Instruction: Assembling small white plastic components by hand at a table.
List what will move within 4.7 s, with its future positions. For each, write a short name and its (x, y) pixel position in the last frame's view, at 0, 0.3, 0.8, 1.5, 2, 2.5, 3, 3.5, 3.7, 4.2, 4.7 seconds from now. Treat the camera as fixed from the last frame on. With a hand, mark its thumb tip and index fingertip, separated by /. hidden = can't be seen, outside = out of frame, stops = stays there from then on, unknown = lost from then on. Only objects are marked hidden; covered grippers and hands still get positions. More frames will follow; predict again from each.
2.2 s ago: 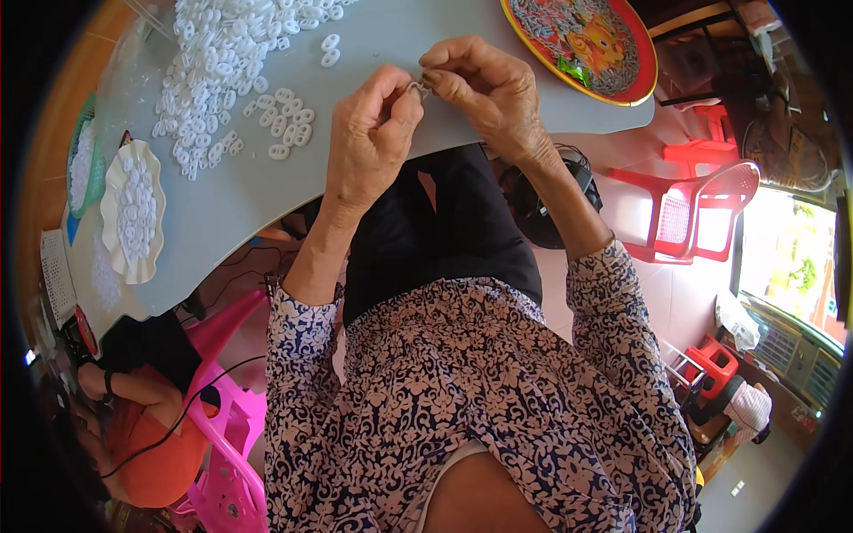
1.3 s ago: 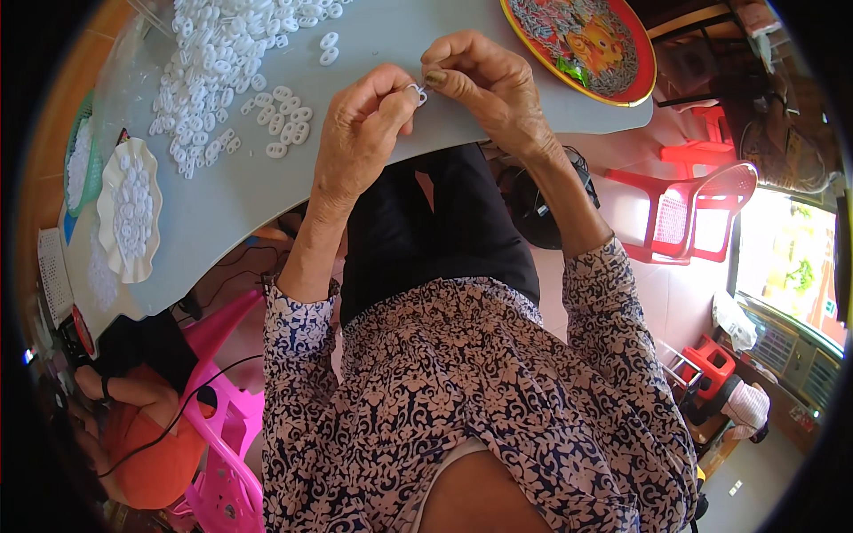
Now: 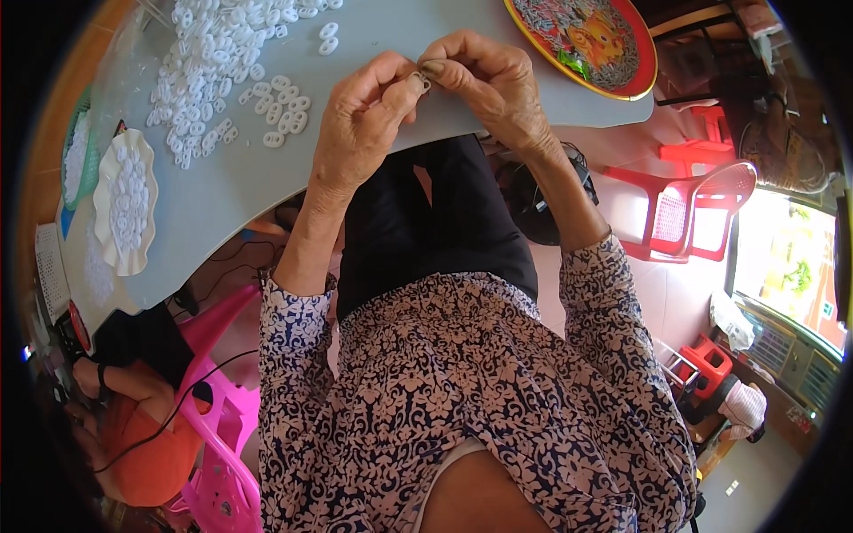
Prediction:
small white plastic ring piece: (422, 80) (424, 75) (422, 75) (422, 63) (431, 62) (429, 62) (433, 53) (424, 59) stops
white oval plastic shell: (328, 45) (328, 45) (328, 45) (328, 45) (328, 45) (354, 43) (399, 44) (405, 46) (411, 45) (422, 46) (423, 47)
left hand: (420, 79)/(419, 91) (424, 78)/(422, 84) (419, 76)/(417, 85) (417, 72)/(419, 82) (331, 59)/(328, 43) (349, 53)/(343, 49) (386, 45)/(400, 41) (394, 37)/(403, 50) (399, 37)/(402, 53) (407, 35)/(397, 61) (410, 43)/(405, 60)
right hand: (431, 67)/(428, 67) (430, 61)/(431, 68) (435, 61)/(427, 64) (431, 64)/(429, 65) (424, 70)/(425, 72) (421, 69)/(421, 71) (430, 59)/(413, 50) (426, 63)/(417, 42) stops

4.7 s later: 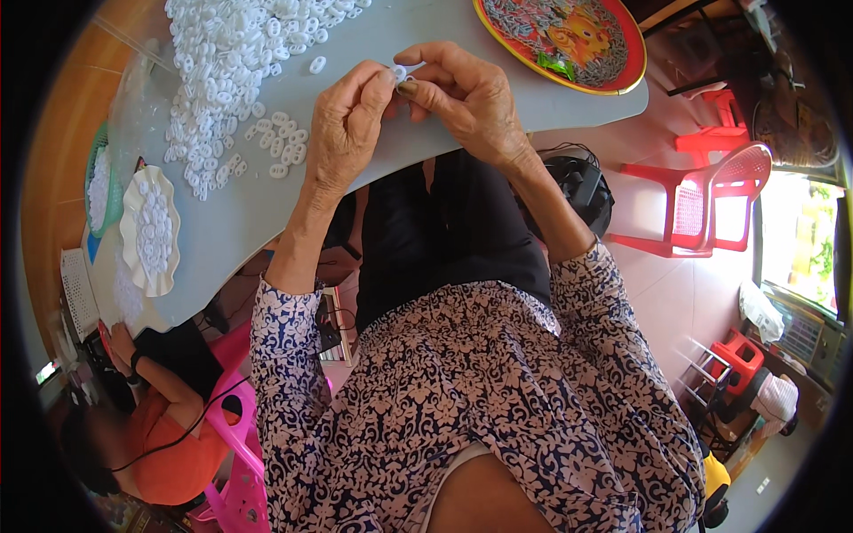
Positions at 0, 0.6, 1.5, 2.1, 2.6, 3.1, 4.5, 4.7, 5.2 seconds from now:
small white plastic ring piece: (404, 81) (405, 80) (403, 80) (400, 88) (399, 88) (400, 89) (406, 89) (405, 93) outside
white oval plastic shell: (399, 73) (398, 73) (398, 72) (399, 79) (399, 81) (401, 83) (407, 85) (407, 90) outside
left hand: (389, 71)/(390, 85) (390, 68)/(388, 85) (388, 69)/(390, 82) (390, 70)/(390, 85) (384, 67)/(391, 87) (389, 70)/(392, 84) (391, 73)/(397, 94) (390, 77)/(398, 102) (392, 97)/(396, 136)
right hand: (408, 86)/(402, 62) (411, 83)/(402, 61) (409, 86)/(400, 61) (407, 90)/(399, 61) (399, 100)/(397, 62) (400, 98)/(401, 73) (402, 100)/(408, 80) (401, 101)/(408, 83) outside

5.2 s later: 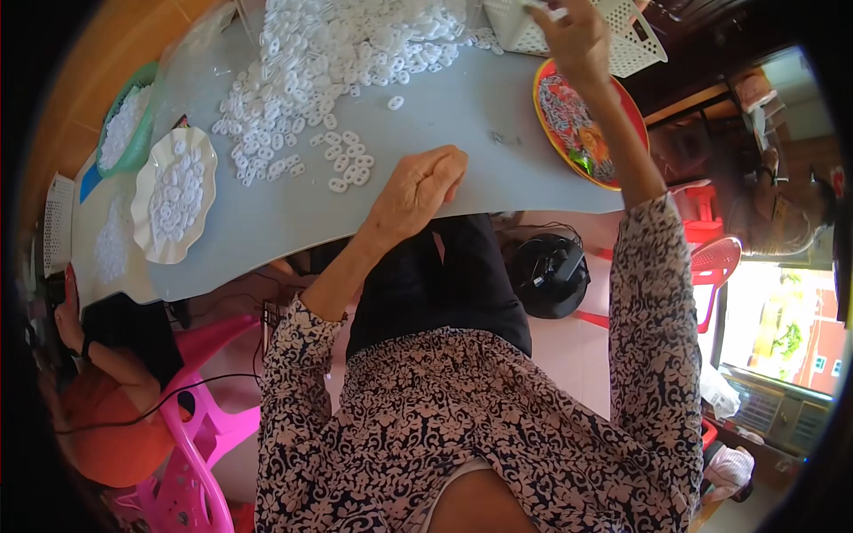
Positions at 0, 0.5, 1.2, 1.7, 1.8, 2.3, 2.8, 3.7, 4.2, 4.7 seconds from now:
left hand: (466, 155)/(452, 187) (478, 163)/(464, 194) (480, 166)/(467, 194) (477, 164)/(464, 193) (476, 163)/(464, 193) (431, 129)/(440, 140) (447, 128)/(450, 136) (453, 158)/(454, 167) stops
right hand: (540, 11)/(546, 4) (406, 82)/(401, 75) (417, 91)/(413, 83) (413, 100)/(407, 94) (411, 98)/(407, 94) (439, 97)/(434, 106) (459, 126)/(451, 123) (504, 117)/(503, 115) (501, 108)/(502, 107) (496, 172)/(501, 164)

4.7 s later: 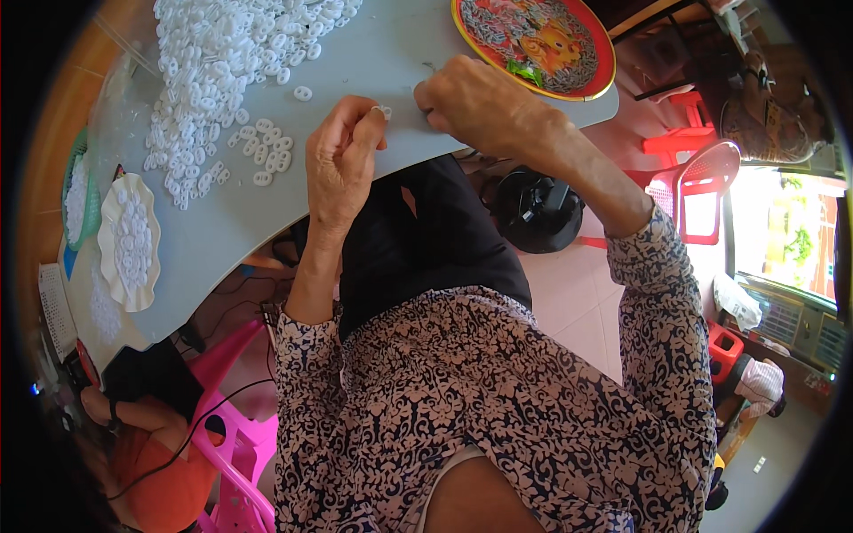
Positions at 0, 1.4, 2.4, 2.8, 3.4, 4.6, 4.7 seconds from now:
small white plastic ring piece: (382, 112) (389, 118) (389, 120) (391, 120) (401, 123) (386, 113) (384, 113)
left hand: (379, 110)/(380, 120) (382, 117)/(383, 126) (384, 118)/(385, 127) (387, 121)/(386, 127) (395, 123)/(393, 132) (385, 122)/(385, 124) (378, 121)/(377, 122)
right hand: (436, 112)/(440, 102) (398, 98)/(388, 79) (398, 101)/(393, 79) (398, 106)/(391, 84) (396, 113)/(398, 112) stops

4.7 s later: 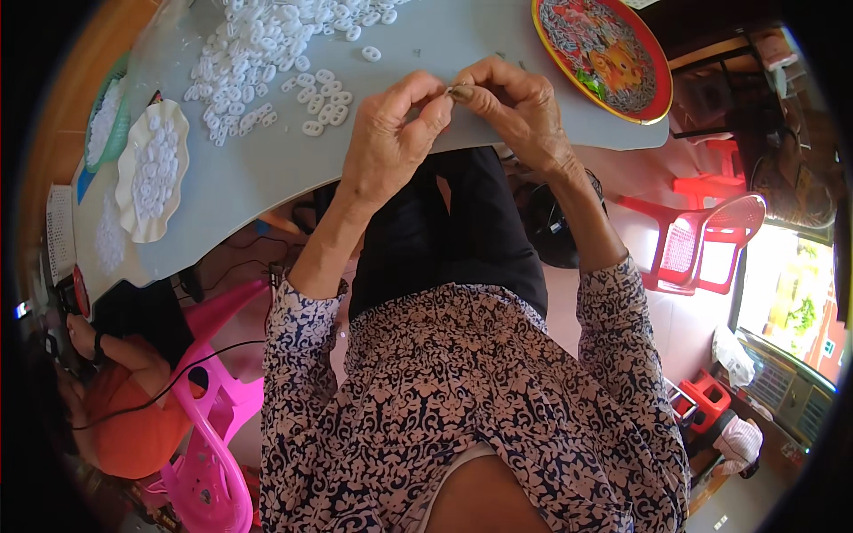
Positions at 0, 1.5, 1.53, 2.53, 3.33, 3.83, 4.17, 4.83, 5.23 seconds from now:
white oval plastic shell: (371, 53) (450, 53) (450, 53) (455, 65) (440, 67) (430, 68) stops
small white plastic ring piece: (449, 91) (459, 77) (459, 78) (459, 71) (444, 68) (448, 184) (455, 185) (456, 150) (452, 147)
left hand: (442, 96)/(440, 98) (439, 52)/(440, 47) (439, 52)/(440, 47) (450, 72)/(446, 59) (433, 68)/(435, 65) (438, 182)/(447, 180) (448, 182)/(457, 182) (446, 151)/(452, 148) (439, 143)/(448, 142)
right hand: (456, 92)/(458, 90) (464, 83)/(464, 59) (463, 83)/(464, 59) (472, 72)/(466, 56) (494, 61)/(476, 58) (507, 146)/(499, 121) (511, 144)/(506, 131) (468, 155)/(461, 153) (485, 128)/(471, 120)

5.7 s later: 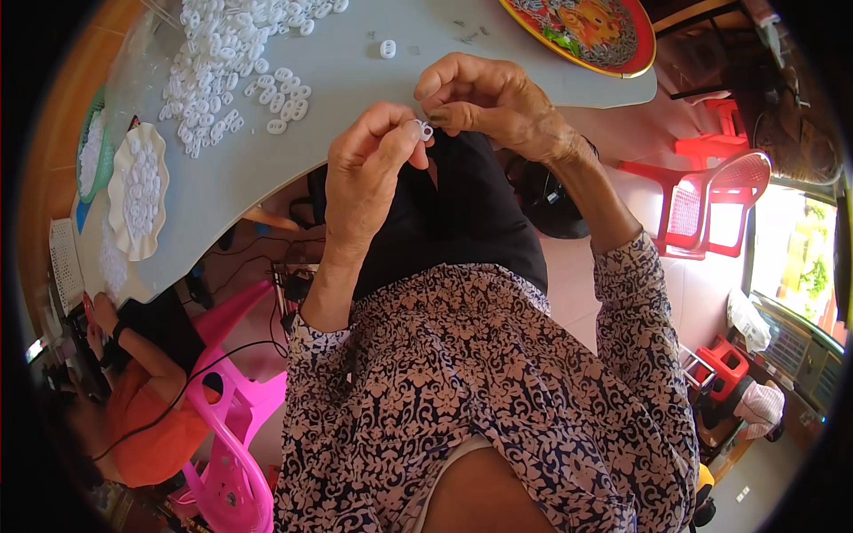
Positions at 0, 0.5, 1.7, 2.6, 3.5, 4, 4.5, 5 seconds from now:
white oval plastic shell: (388, 49) (388, 49) (388, 49) (388, 49) (388, 49) (386, 41) (424, 61) (419, 52)
small white plastic ring piece: (424, 131) (428, 134) (430, 119) (432, 112) (420, 82) (423, 73) (449, 54) (428, 74)
left hand: (412, 125)/(423, 130) (416, 126)/(424, 136) (421, 117)/(428, 119) (423, 109)/(428, 110) (377, 53)/(374, 49) (384, 50)/(384, 48) (411, 57)/(412, 54) (405, 34)/(413, 36)
right hand: (441, 117)/(423, 98) (443, 121)/(427, 101) (432, 95)/(430, 105) (434, 81)/(431, 91) (429, 79)/(426, 84) (437, 70)/(427, 74) (458, 50)/(444, 51) (441, 69)/(437, 56)

